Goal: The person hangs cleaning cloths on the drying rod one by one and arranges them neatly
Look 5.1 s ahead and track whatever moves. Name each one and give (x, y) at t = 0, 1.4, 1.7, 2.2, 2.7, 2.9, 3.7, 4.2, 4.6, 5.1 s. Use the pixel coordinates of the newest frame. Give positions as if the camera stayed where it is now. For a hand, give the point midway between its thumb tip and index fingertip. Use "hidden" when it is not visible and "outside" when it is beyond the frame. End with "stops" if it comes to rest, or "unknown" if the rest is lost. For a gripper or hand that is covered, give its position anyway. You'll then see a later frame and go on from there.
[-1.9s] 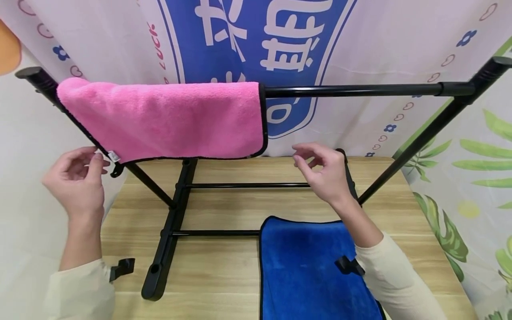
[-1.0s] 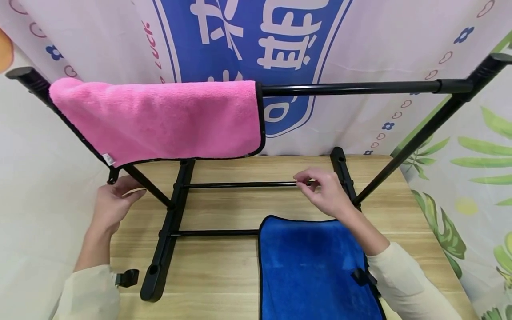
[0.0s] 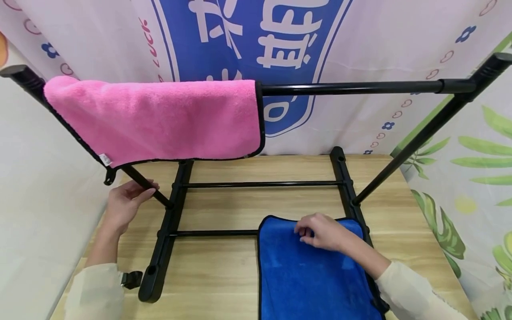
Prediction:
blue cleaning cloth with black trim: (315, 273) (314, 273) (313, 272) (314, 269) (311, 265) (310, 265) (309, 253) (305, 238) (305, 231) (308, 225)
right hand: (291, 235) (293, 255) (294, 251) (297, 240) (299, 234) (299, 232) (298, 219) (299, 208) (301, 204) (306, 198)

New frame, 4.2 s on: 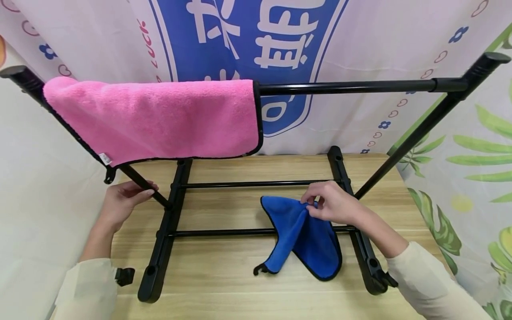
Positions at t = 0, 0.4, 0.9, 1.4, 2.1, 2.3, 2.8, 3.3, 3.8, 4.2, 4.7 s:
blue cleaning cloth with black trim: (303, 236) (303, 229) (305, 223) (311, 210) (318, 200) (319, 197) (329, 180) (332, 173) (337, 165) (341, 161) (346, 151)
right hand: (298, 207) (299, 203) (304, 197) (313, 188) (324, 175) (329, 170) (344, 148) (352, 136) (361, 128) (369, 119) (377, 104)

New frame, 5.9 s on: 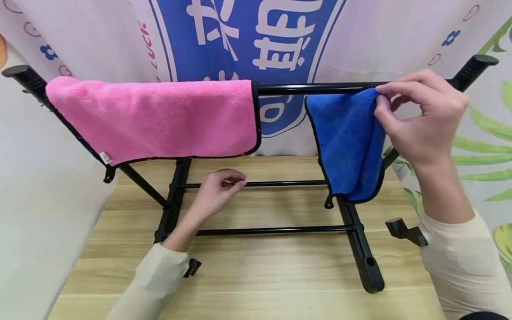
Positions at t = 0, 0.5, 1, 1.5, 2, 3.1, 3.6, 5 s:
blue cleaning cloth with black trim: (346, 144) (347, 143) (350, 146) (344, 147) (330, 165) (340, 149) (333, 148) (340, 144)
left hand: (239, 181) (298, 160) (315, 136) (327, 116) (330, 117) (313, 120) (304, 108) (281, 86)
right hand: (375, 88) (375, 86) (376, 88) (362, 107) (342, 124) (367, 106) (369, 104) (396, 114)

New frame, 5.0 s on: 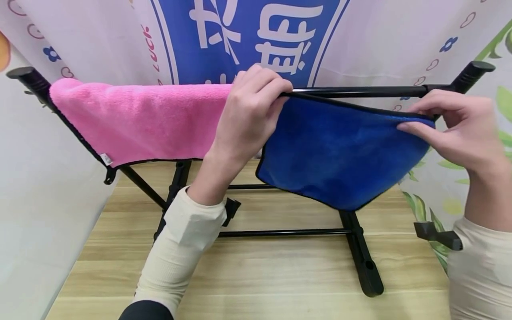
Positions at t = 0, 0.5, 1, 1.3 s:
blue cleaning cloth with black trim: (340, 147) (343, 145) (344, 134) (343, 131)
left hand: (283, 90) (273, 85) (275, 77) (274, 71)
right hand: (395, 118) (424, 98) (434, 77) (430, 72)

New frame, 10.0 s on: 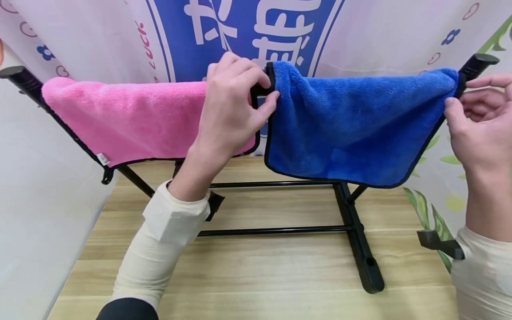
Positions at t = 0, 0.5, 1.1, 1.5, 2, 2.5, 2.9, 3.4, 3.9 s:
blue cleaning cloth with black trim: (354, 124) (352, 123) (353, 121) (356, 118) (351, 119) (348, 119) (350, 119) (354, 121) (359, 112)
left hand: (266, 89) (264, 83) (255, 67) (255, 60) (259, 76) (260, 90) (259, 96) (257, 88) (261, 59)
right hand: (452, 89) (451, 83) (462, 68) (476, 58) (454, 74) (438, 94) (440, 94) (459, 80) (468, 53)

